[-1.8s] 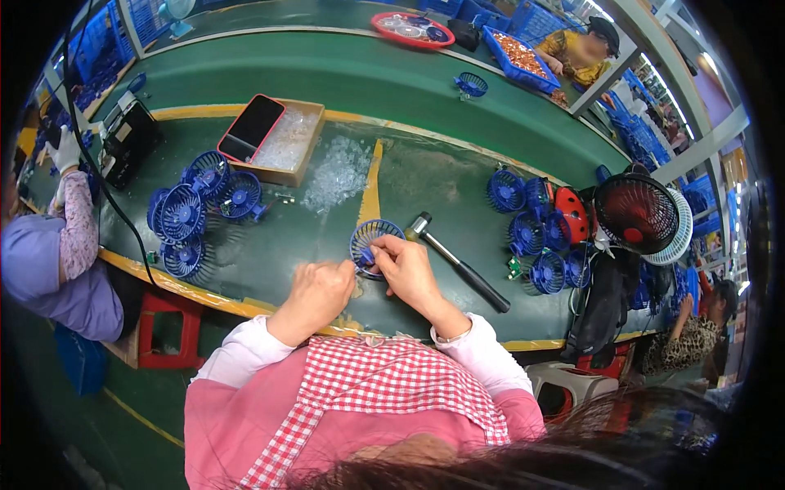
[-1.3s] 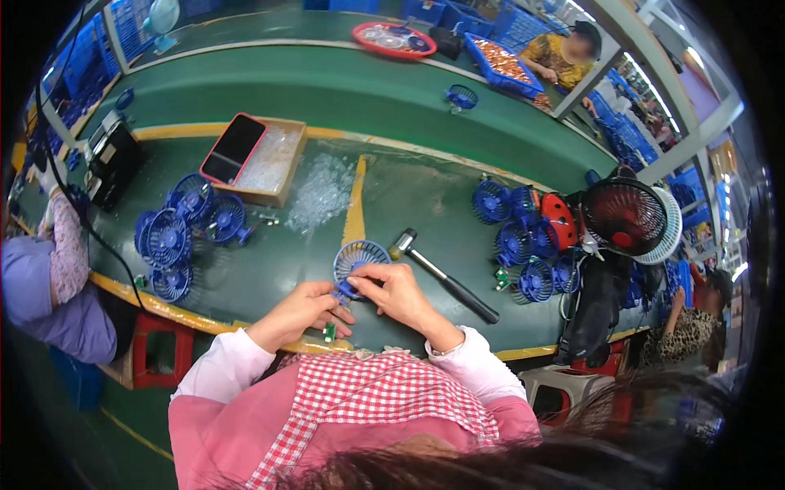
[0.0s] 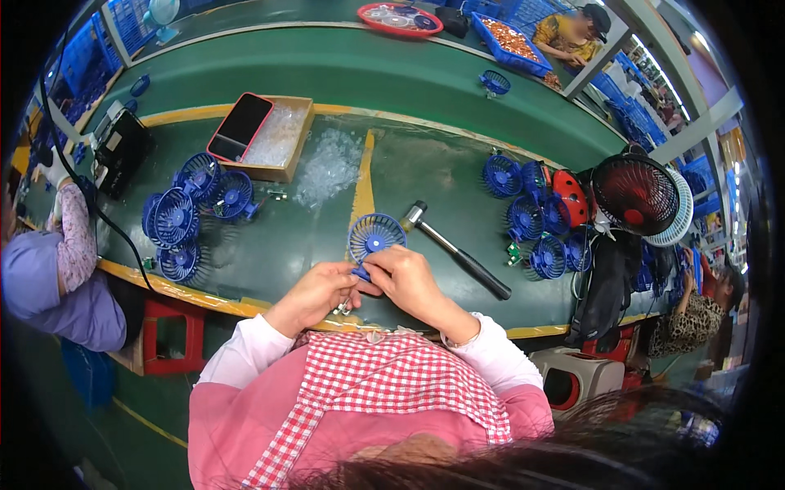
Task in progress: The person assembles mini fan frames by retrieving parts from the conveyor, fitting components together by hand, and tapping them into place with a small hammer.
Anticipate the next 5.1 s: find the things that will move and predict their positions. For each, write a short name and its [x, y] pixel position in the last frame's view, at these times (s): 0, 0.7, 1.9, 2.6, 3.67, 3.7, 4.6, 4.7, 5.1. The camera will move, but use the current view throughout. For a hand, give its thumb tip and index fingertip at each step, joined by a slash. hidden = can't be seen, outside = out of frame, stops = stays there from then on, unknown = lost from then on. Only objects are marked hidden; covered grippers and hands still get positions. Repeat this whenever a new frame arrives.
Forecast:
small hammer with black grip: [454, 250] [454, 250] [454, 250] [454, 250] [409, 275] [404, 278] [410, 233] stops
blue mini fan frame: [375, 240] [379, 248] [372, 235] [366, 300] [361, 293] [360, 295] [365, 315] [364, 315] [364, 323]
left hand: [356, 276]/[369, 277] [357, 283]/[367, 281] [369, 273]/[359, 281] [356, 258]/[347, 273] [376, 296]/[365, 264] [377, 296]/[366, 264] [366, 278]/[370, 280] [367, 280]/[370, 283] [368, 289]/[372, 294]
right hand: [368, 269]/[366, 261] [371, 283]/[366, 272] [377, 284]/[376, 282] [381, 289]/[390, 294] [428, 293]/[421, 268] [419, 299]/[406, 276] [402, 281]/[399, 278] [403, 282]/[401, 280] [387, 284]/[390, 279]

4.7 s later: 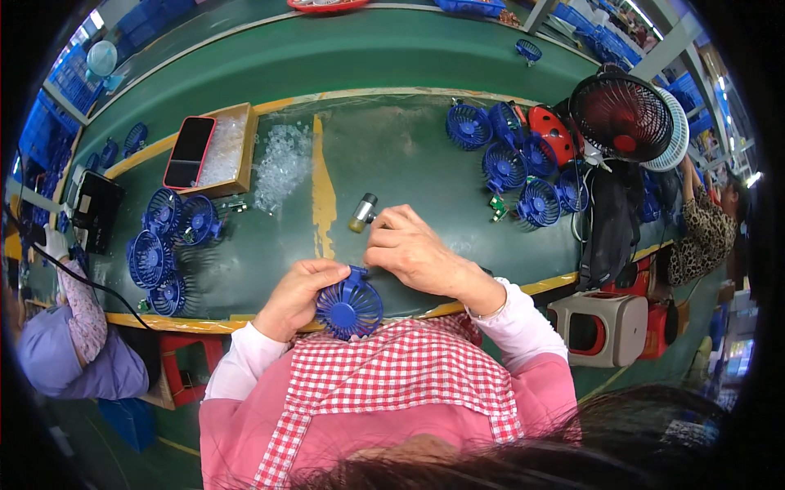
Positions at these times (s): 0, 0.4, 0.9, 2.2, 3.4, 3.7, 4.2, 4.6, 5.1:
blue mini fan frame: [348, 306] [352, 310] [354, 309] [344, 300] [330, 292] [322, 290] stops
left hand: [343, 270]/[348, 272] [347, 279]/[353, 283] [353, 278]/[359, 280] [342, 305]/[346, 290] [338, 258]/[340, 257] [292, 227]/[286, 219] [286, 222]/[284, 218] [310, 245]/[309, 232] [317, 251]/[321, 241]
right hand: [378, 264]/[375, 263] [363, 270]/[365, 264] [371, 271]/[375, 267] [362, 305]/[361, 290] [350, 261]/[352, 263] [345, 259]/[346, 261] [354, 259]/[354, 261] [350, 257]/[351, 257] [344, 260]/[345, 262]

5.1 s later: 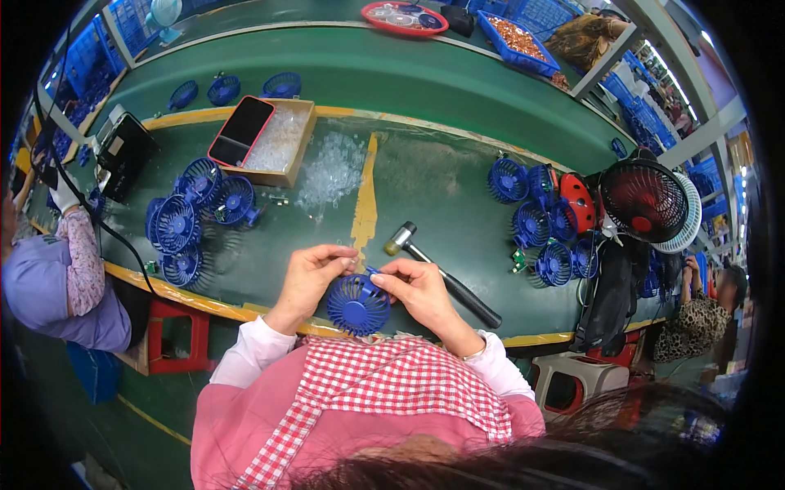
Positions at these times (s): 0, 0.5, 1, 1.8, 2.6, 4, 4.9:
blue mini fan frame: [358, 304] [351, 309] [340, 330] [420, 115] [562, 137] stops
blue mini fan frame: [281, 87] [281, 87] [281, 87] [281, 87] [311, 162] [376, 226] [388, 233]
left hand: [347, 262]/[352, 254] [359, 269]/[362, 260] [367, 280]/[368, 270] [369, 269]/[372, 260] [310, 201]/[322, 207] [359, 276]/[358, 248] [354, 271]/[347, 271]
right hand: [373, 277]/[372, 279] [371, 282]/[372, 283] [379, 289]/[381, 287] [428, 116]/[436, 109] [372, 226]/[372, 212] [374, 253]/[372, 243] [378, 241]/[373, 241]

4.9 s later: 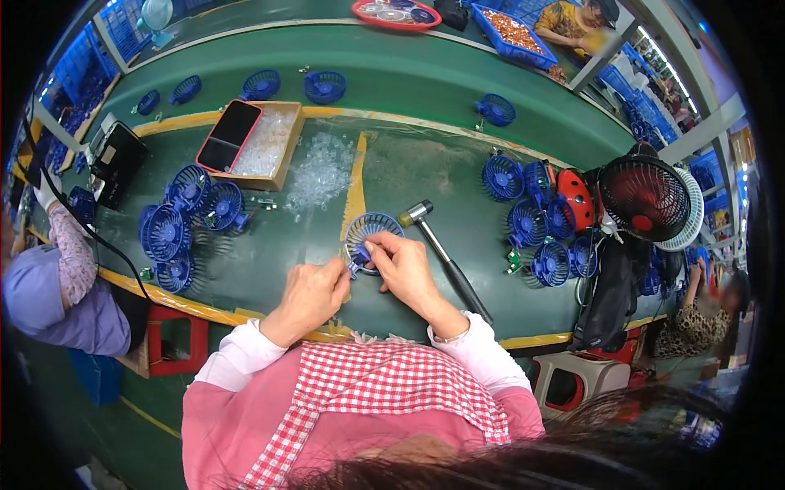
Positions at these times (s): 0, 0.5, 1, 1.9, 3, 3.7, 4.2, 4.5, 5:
small hammer with black grip: [448, 261] [448, 261] [448, 261] [448, 261] [400, 274] [444, 273] stops
blue mini fan frame: [372, 240] [366, 244] [359, 245] [362, 273] [352, 298] [348, 315] [351, 308] [367, 296] [367, 318]
left hand: [344, 275]/[338, 275] [352, 279]/[360, 283] [358, 280]/[368, 283] [359, 288]/[354, 301] [373, 294]/[359, 262] [352, 273]/[355, 269] [314, 220]/[315, 217] [342, 238]/[345, 231] [362, 273]/[366, 265]
right hand: [368, 244]/[363, 243] [366, 251]/[365, 249] [372, 283]/[362, 268] [373, 308]/[373, 301] [414, 287]/[403, 265] [375, 286]/[379, 280] [354, 279]/[355, 282] [377, 271]/[374, 272] [374, 280]/[375, 277]

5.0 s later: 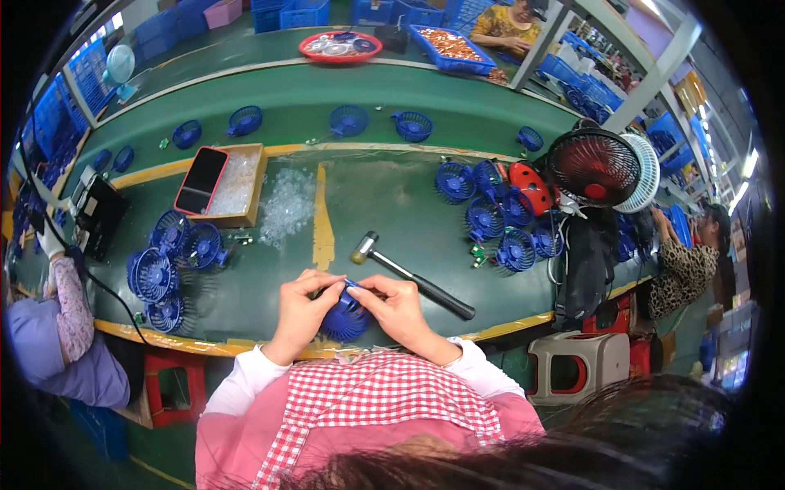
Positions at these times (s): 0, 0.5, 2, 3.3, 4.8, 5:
blue mini fan frame: [345, 315] [382, 231] [520, 125] stops
blue mini fan frame: [348, 120] [348, 120] [330, 252] [319, 256] [334, 309] [324, 302]
left hand: [339, 287]/[342, 280] [323, 256]/[330, 249] [327, 290]/[319, 274] [329, 283]/[339, 291] [319, 295]/[314, 293] [341, 310]/[326, 286]
right hand: [351, 292]/[352, 290] [383, 225]/[385, 220] [337, 276]/[335, 262] [339, 288]/[333, 280] [338, 295]/[347, 297] [363, 281]/[365, 266]

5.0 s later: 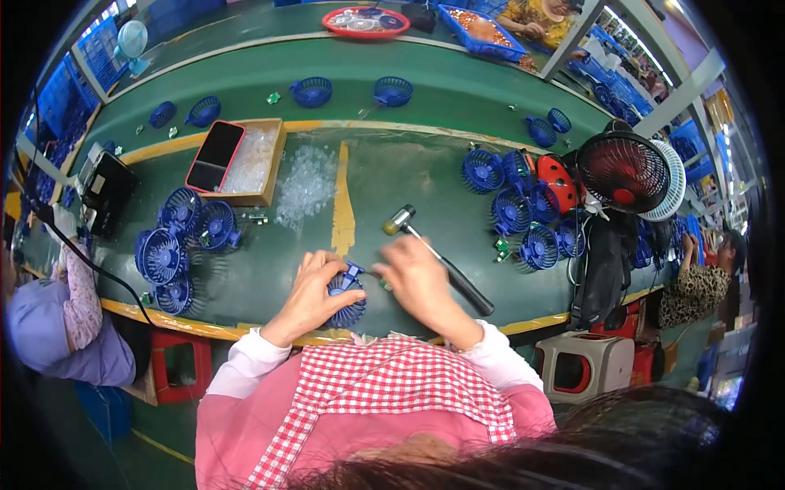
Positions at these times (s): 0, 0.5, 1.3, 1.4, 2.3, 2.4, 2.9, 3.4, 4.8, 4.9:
small hammer with black grip: [442, 258] [393, 276] [429, 271] stops
blue mini fan frame: [345, 298] [346, 303] [347, 316] [343, 312] [351, 314] [352, 316] [360, 321] [361, 327] [479, 86] [479, 86]
blue mini fan frame: [312, 91] [312, 91] [312, 91] [312, 91] [312, 91] [312, 91] [312, 91] [312, 91] [330, 286] [338, 269]
left hand: [357, 298]/[343, 272] [363, 299]/[348, 270] [344, 273]/[348, 273] [345, 269]/[349, 273] [345, 270]/[349, 262] [348, 273]/[352, 263] [351, 277]/[353, 268] [350, 290]/[351, 284] [284, 234]/[299, 240] [331, 277]/[322, 256]
right hand: [382, 270]/[385, 254] [407, 285]/[395, 261] [369, 291]/[371, 278] [362, 285]/[364, 275] [361, 287]/[363, 283] [361, 287]/[361, 284] [361, 285]/[363, 284] [365, 293]/[361, 293] [360, 318]/[356, 312] [374, 296]/[370, 292]

